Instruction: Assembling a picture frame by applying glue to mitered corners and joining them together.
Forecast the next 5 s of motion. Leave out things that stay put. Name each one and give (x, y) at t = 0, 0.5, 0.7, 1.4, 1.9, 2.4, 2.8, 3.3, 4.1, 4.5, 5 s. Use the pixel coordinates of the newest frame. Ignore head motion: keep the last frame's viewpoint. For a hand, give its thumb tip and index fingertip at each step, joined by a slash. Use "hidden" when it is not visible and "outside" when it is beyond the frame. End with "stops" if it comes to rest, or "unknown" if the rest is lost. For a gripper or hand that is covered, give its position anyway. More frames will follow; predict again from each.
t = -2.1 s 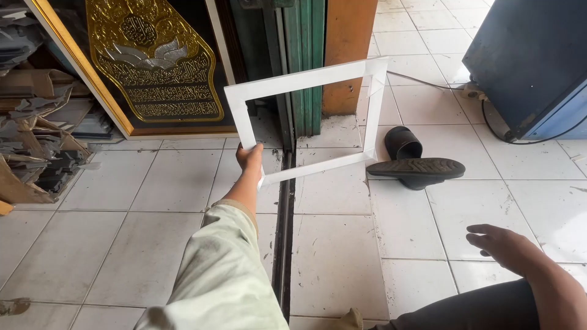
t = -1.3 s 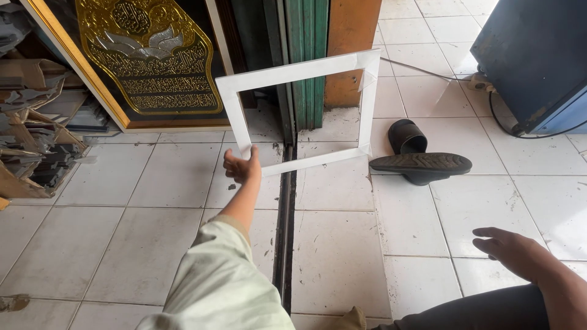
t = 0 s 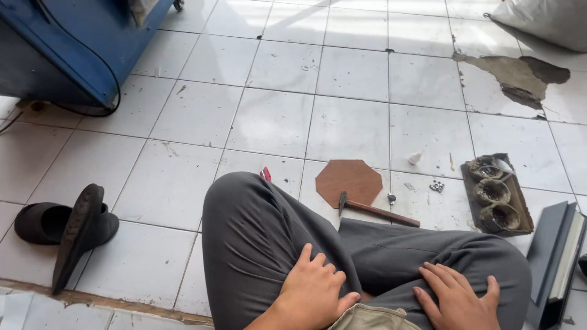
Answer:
black mitered frame strip: (553, 252) (553, 252) (553, 252) (553, 252) (546, 245) (577, 266) (545, 225) (490, 188) (356, 141) (295, 125) (286, 132)
black mitered frame strip: (541, 249) (541, 249) (541, 249) (541, 249) (541, 249) (541, 249) (541, 249) (541, 239) (441, 111) (395, 98) (368, 127)
left hand: (357, 296)/(331, 285) (354, 285)/(330, 282) (355, 288)/(335, 281) (521, 291)/(521, 269) (516, 287)/(514, 266) (561, 290)/(548, 264) (566, 251)/(541, 243) (484, 215)/(473, 204) (307, 156)/(325, 137) (293, 136)/(310, 124) (299, 146)/(310, 131)
right hand: (411, 289)/(412, 267) (396, 264)/(393, 258) (398, 253)/(398, 245) (515, 271)/(558, 274) (506, 291)/(532, 288) (548, 303)/(527, 303) (550, 267)/(532, 264) (516, 248)/(516, 256) (405, 131)/(407, 128) (364, 141)/(373, 140) (354, 159)/(357, 163)

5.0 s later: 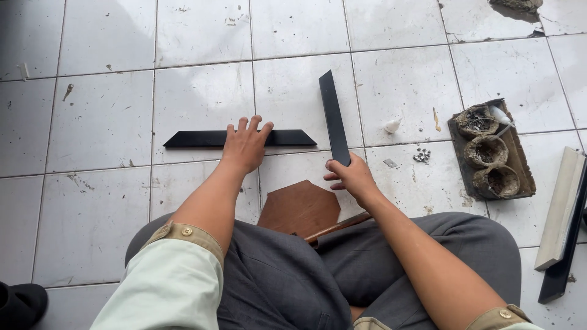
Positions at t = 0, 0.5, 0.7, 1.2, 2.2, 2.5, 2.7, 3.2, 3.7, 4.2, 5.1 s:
black mitered frame strip: (240, 138) (239, 137) (241, 141) (270, 148) (250, 145) (249, 144) (250, 144) (250, 145) (256, 147) (256, 154) (254, 152)
black mitered frame strip: (335, 119) (343, 90) (340, 81) (345, 65) (339, 78) (337, 75) (342, 69) (345, 73) (328, 84) (326, 86) (321, 86)
left hand: (261, 151)/(270, 130) (292, 153)/(296, 126) (287, 155)/(291, 131) (321, 147)/(320, 131) (295, 156)/(300, 139) (295, 156)/(299, 140) (295, 157)/(300, 140) (297, 157)/(303, 140) (309, 161)/(308, 143) (312, 162)/(307, 146) (314, 163)/(313, 144)
right hand: (325, 163)/(331, 163) (344, 134)/(353, 131) (344, 136)/(350, 126) (329, 129)/(334, 133) (337, 143)/(352, 132) (348, 141)/(354, 131) (346, 138)/(343, 132) (356, 118)/(347, 134) (334, 140)/(339, 138) (332, 140)/(338, 150) (328, 139)/(336, 153)

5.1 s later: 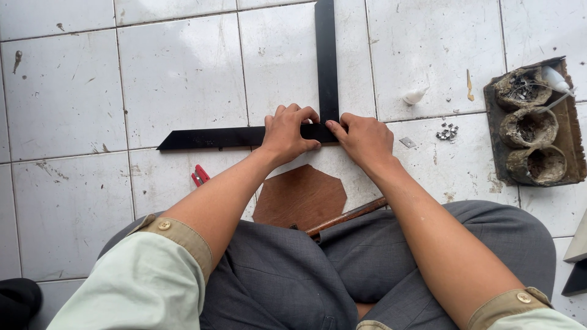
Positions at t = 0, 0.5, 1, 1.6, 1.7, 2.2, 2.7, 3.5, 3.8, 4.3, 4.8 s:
left hand: (318, 147)/(317, 124) (318, 146)/(316, 126) (320, 145)/(316, 127) (319, 146)/(317, 127) (319, 145)/(317, 127) (321, 144)/(317, 127) (322, 145)/(318, 127) (325, 144)/(318, 124) (328, 145)/(334, 108) (330, 144)/(345, 113) (330, 144)/(345, 114)
right hand: (335, 121)/(345, 136) (334, 123)/(345, 138) (337, 121)/(346, 136) (338, 121)/(345, 137) (337, 121)/(345, 137) (337, 120)/(346, 137) (337, 121)/(347, 141) (336, 120)/(347, 140) (335, 122)/(347, 139) (335, 133)/(348, 143) (348, 143)/(355, 149)

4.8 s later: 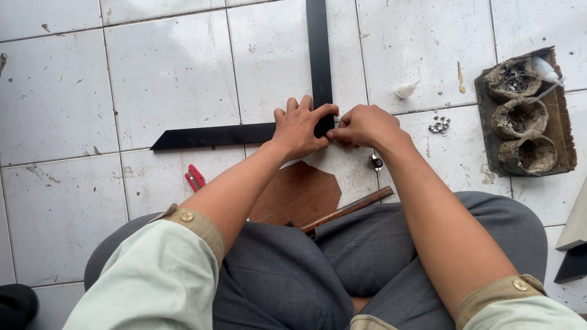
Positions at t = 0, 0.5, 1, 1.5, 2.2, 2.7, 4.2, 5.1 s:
right hand: (340, 142)/(348, 148) (360, 159)/(359, 176) (339, 133)/(331, 140) (331, 128)/(333, 146) (333, 129)/(329, 143) (331, 129)/(330, 143) (335, 130)/(330, 141) (414, 110)/(440, 82)

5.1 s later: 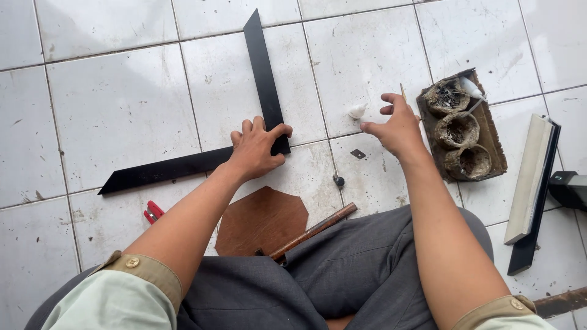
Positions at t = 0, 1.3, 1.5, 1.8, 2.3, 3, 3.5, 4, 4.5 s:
small white glue bottle: (357, 113) (310, 162) stops
right hand: (365, 127)/(386, 100) (313, 173)/(319, 166) (312, 173)/(319, 165) (311, 173)/(318, 166) (305, 172)/(319, 165) (303, 171)/(319, 165) stops

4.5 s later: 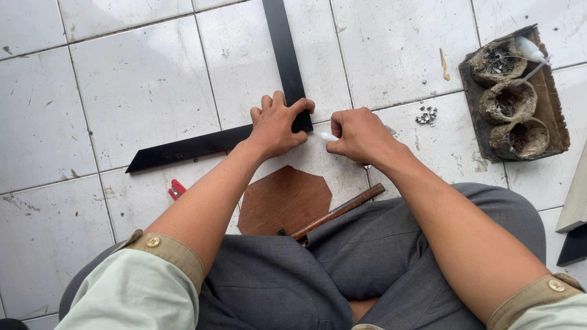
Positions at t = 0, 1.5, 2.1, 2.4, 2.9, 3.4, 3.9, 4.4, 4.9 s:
black mitered frame strip: (219, 141) (217, 142) (217, 142) (216, 142) (217, 142) (215, 142) (215, 142) (227, 163) (214, 91)
black mitered frame strip: (286, 56) (286, 56) (285, 57) (283, 55) (286, 55) (284, 51) (285, 57) (301, 75) (332, 21)
small white glue bottle: (330, 138) (378, 86) (378, 86) (378, 86) (378, 86) (378, 86) (378, 86) (378, 86) hidden
left hand: (300, 135)/(310, 111) (300, 134)/(310, 110) (301, 135)/(310, 110) (301, 135)/(309, 110) (305, 135)/(310, 112) (312, 131)/(311, 128) (280, 143)/(264, 118) (312, 150)/(292, 122) (283, 97)/(273, 100)
right hand: (324, 146)/(341, 140) (340, 122)/(347, 100) (317, 134)/(318, 120) (322, 124)/(314, 121) (334, 97)/(327, 96) (330, 101)/(326, 105) (339, 85)/(334, 117) (318, 96)/(308, 106) (318, 78)/(317, 75)

